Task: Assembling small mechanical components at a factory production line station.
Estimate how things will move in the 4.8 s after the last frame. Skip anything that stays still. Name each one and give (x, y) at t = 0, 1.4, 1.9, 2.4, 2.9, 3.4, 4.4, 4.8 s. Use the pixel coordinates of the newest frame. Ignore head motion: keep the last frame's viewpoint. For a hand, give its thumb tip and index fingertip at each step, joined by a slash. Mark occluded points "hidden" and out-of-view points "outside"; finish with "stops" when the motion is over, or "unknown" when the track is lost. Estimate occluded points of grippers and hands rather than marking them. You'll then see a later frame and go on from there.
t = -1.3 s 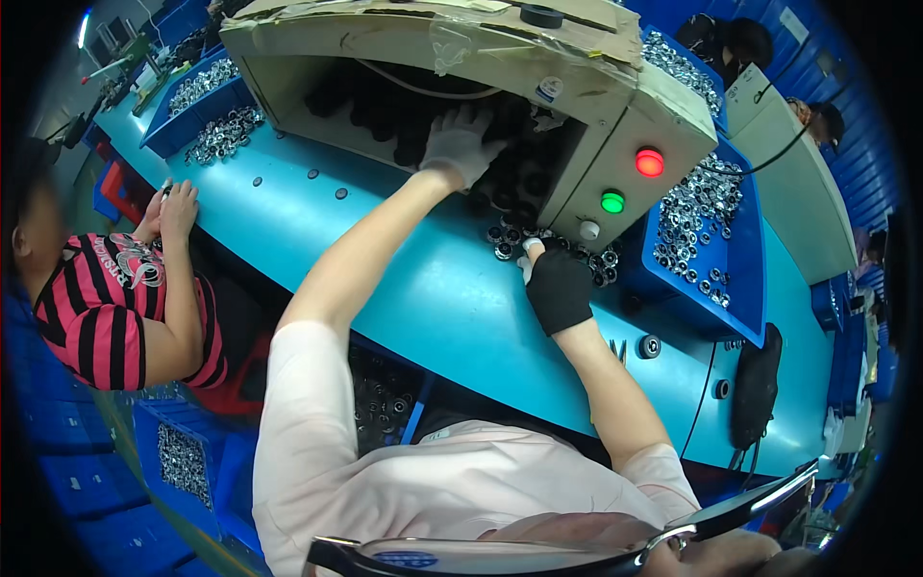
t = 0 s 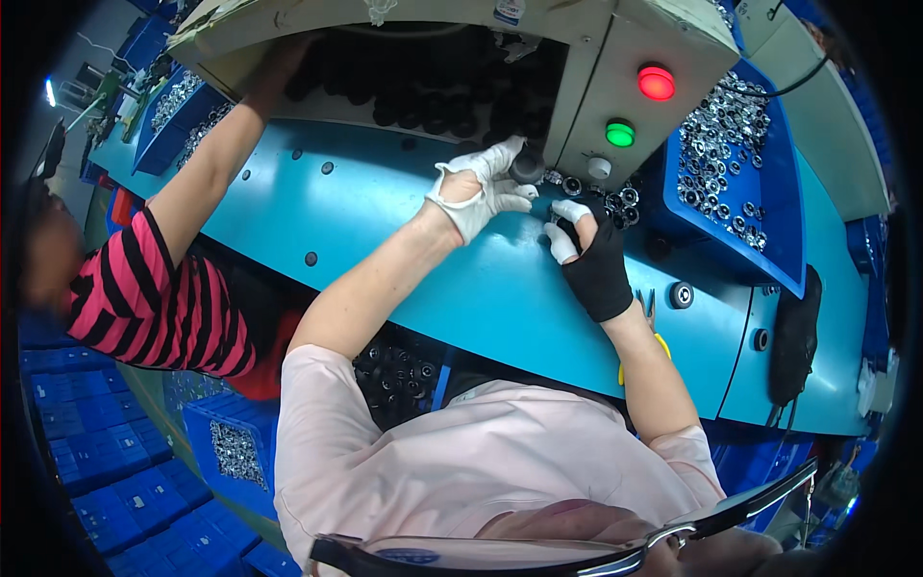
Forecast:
black rubber wheel: (528, 166) (557, 192) (551, 201) (555, 191) stops
left hand: (503, 139)/(521, 147) (539, 169)/(560, 178) (546, 179)/(557, 179) (536, 168)/(564, 182) (536, 169)/(562, 181) (564, 205)/(560, 160) (567, 219)/(555, 150) (563, 218)/(560, 169)
right hand: (555, 230)/(559, 209) (579, 207)/(591, 181) (571, 214)/(574, 186) (588, 208)/(601, 179) (590, 206)/(602, 179) (584, 206)/(592, 181) stops

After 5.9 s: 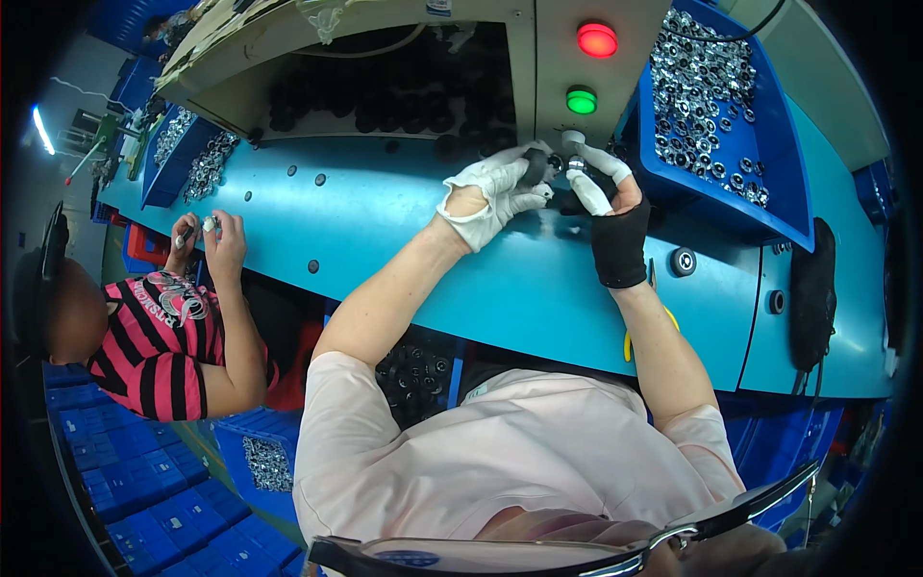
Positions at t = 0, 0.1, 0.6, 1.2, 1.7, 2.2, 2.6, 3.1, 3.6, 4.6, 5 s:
black rubber wheel: (534, 167) (525, 168) (528, 182) (539, 184) (544, 174) (543, 174) (549, 184) (559, 196) (552, 180) (542, 189) (539, 192)
shiny metal bearing hub: (575, 164) (569, 169) (551, 188) (549, 186) (573, 172) (554, 180) hidden hidden hidden hidden hidden
left hand: (527, 165)/(541, 150) (524, 168)/(544, 152) (533, 175)/(551, 165) (537, 177)/(551, 165) (520, 156)/(550, 163) (532, 158)/(554, 162) (565, 186)/(570, 170) (570, 208)/(565, 187) (553, 192)/(550, 165) (549, 190)/(544, 185) (556, 203)/(540, 191)
right hand: (570, 179)/(579, 150) (566, 187)/(572, 156) (551, 211)/(560, 174) (550, 200)/(555, 171) (569, 189)/(581, 161) (554, 196)/(558, 166) (563, 202)/(563, 168) (573, 211)/(568, 178) (547, 208)/(560, 174) (547, 213)/(551, 191) (552, 219)/(552, 171)

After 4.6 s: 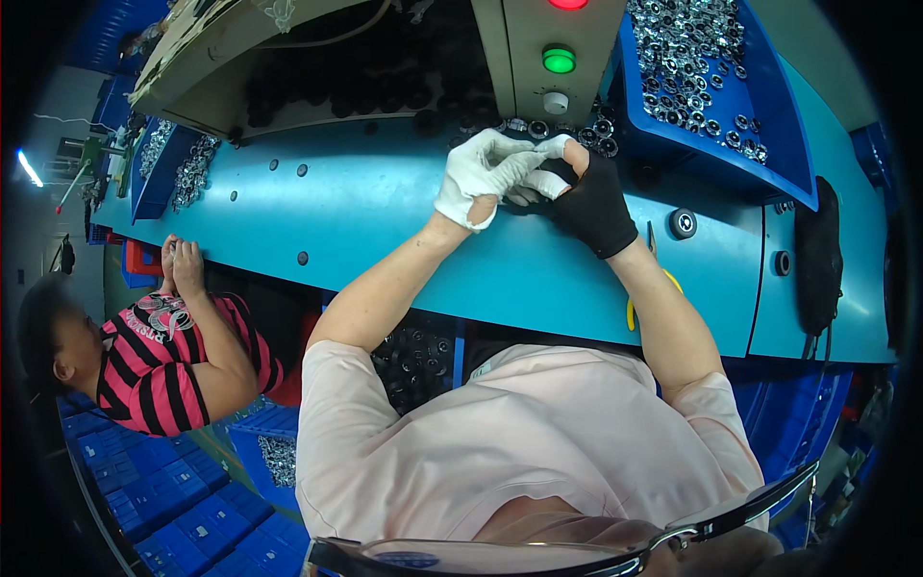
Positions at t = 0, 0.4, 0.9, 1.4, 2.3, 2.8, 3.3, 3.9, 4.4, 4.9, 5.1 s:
black rubber wheel: (524, 156) (522, 160) (529, 161) (528, 161) (525, 160) (530, 146) (530, 150) (510, 152) (476, 193) (361, 343) (381, 335)
shiny metal bearing hub: hidden hidden hidden hidden (524, 161) (530, 146) (530, 150) (509, 150) (478, 189) (364, 339) (384, 331)
left hand: (533, 157)/(528, 153) (542, 171)/(525, 159) (527, 149)/(519, 161) (524, 152)/(522, 166) (515, 132)/(533, 155) (505, 125)/(525, 146) (509, 124)/(528, 144) (516, 173)/(501, 114) (492, 204)/(462, 144) (384, 346)/(345, 287) (408, 342)/(360, 277)
right hand: (532, 181)/(535, 158) (538, 187)/(534, 137) (519, 183)/(522, 144) (527, 181)/(532, 148) (520, 179)/(519, 152) (529, 171)/(528, 129) (526, 175)/(532, 129) (526, 169)/(518, 124) (505, 193)/(488, 156) (523, 172)/(509, 148) (522, 178)/(508, 156)

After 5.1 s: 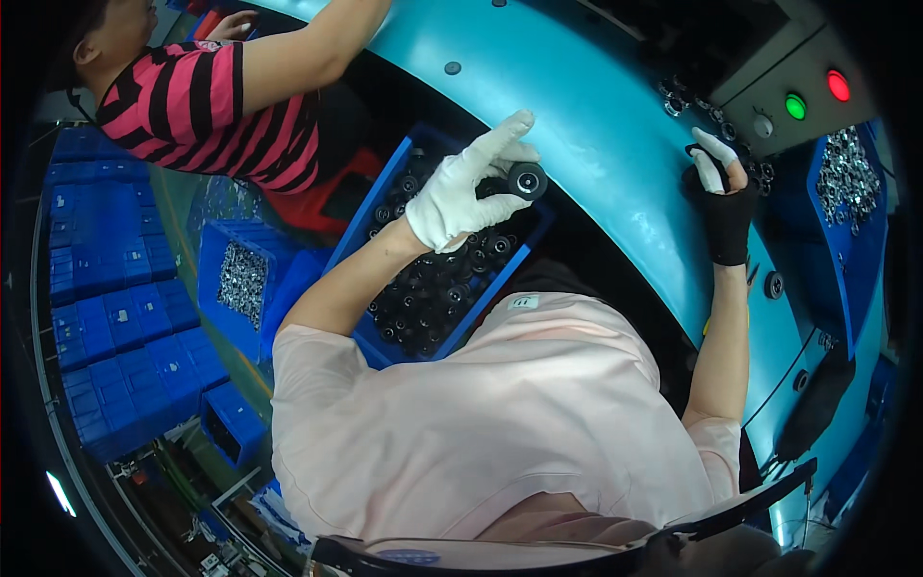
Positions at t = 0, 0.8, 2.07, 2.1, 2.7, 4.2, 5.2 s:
black rubber wheel: (528, 180) (746, 250) stops
shiny metal bearing hub: (528, 180) hidden hidden hidden (754, 241) stops
black rubber wheel: hidden hidden hidden hidden (693, 66) (713, 141) (708, 146)
shiny metal bearing hub: hidden hidden (721, 143) (721, 143) (721, 143) (742, 164) (734, 159)
left hand: (525, 210)/(523, 120) (750, 231)/(746, 217) outside (669, 4)/outside (699, 53)/(701, 46) (708, 162)/(726, 127) (715, 109)/(701, 156)
right hand: (696, 157)/(696, 133) (805, 215)/(821, 196) (722, 172)/(727, 138) (722, 170)/(725, 136) (722, 163)/(725, 136) (724, 176)/(744, 151) (718, 169)/(739, 150)

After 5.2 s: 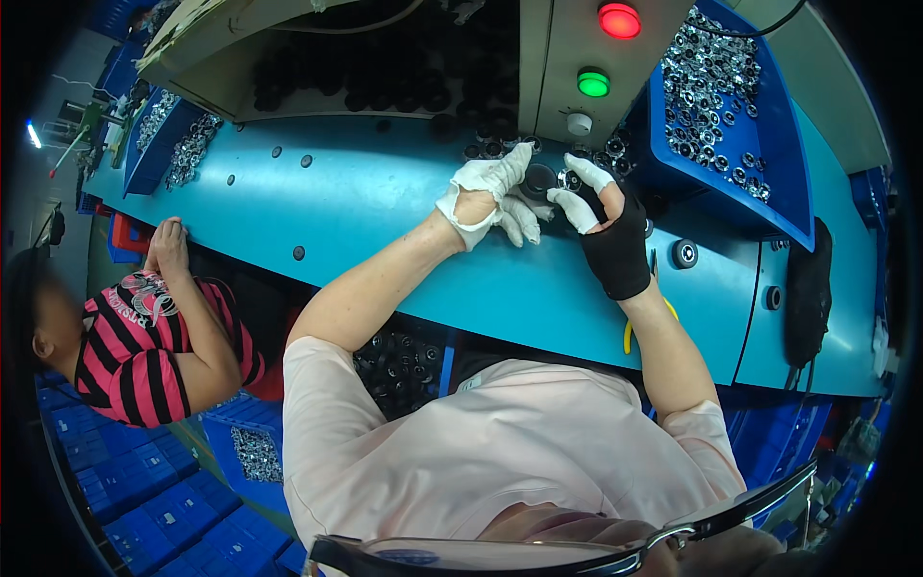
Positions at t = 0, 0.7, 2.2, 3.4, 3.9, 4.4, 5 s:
black rubber wheel: (539, 180) (552, 189) (559, 189) (556, 197) (554, 195) (561, 192) (553, 199)
shiny metal bearing hub: (567, 180) hidden hidden (555, 200) hidden hidden hidden
left hand: (524, 142)/(542, 190) (555, 176)/(557, 173) (545, 187)/(549, 180) (546, 185)/(555, 185) (544, 183)/(553, 184) (549, 172)/(551, 163) (562, 202)/(551, 186)
right hand: (560, 196)/(571, 163) (546, 208)/(552, 175) (543, 199)/(562, 191) (548, 207)/(563, 197) (545, 203)/(557, 192) (551, 203)/(557, 179) (547, 219)/(554, 186)

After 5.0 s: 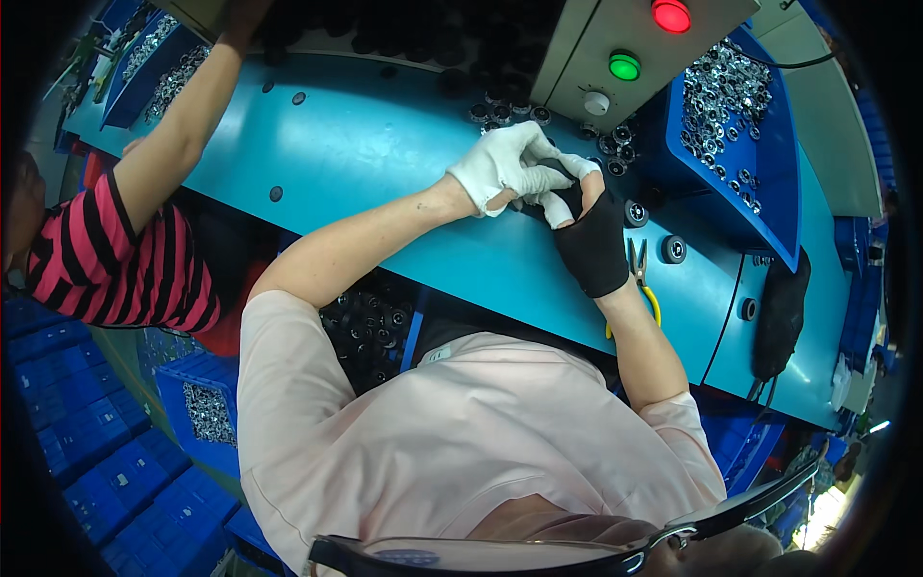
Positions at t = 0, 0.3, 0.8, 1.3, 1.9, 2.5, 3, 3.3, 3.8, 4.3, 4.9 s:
left hand: (563, 179)/(552, 162) (554, 150)/(553, 149) (554, 155)/(556, 161) (558, 160)/(545, 159) (548, 152)/(548, 159) (566, 151)/(555, 163) (363, 331)/(350, 315) (356, 291)/(359, 275) (495, 11)/outside outside (503, 80)/(507, 74)
right hand: (545, 193)/(559, 162) (551, 181)/(565, 161) (552, 174)/(561, 166) (538, 185)/(556, 149) (548, 178)/(562, 158) (545, 181)/(557, 153) (568, 174)/(569, 152) (555, 164)/(565, 136) (549, 172)/(552, 143) (553, 188)/(546, 148) (555, 162)/(565, 131)

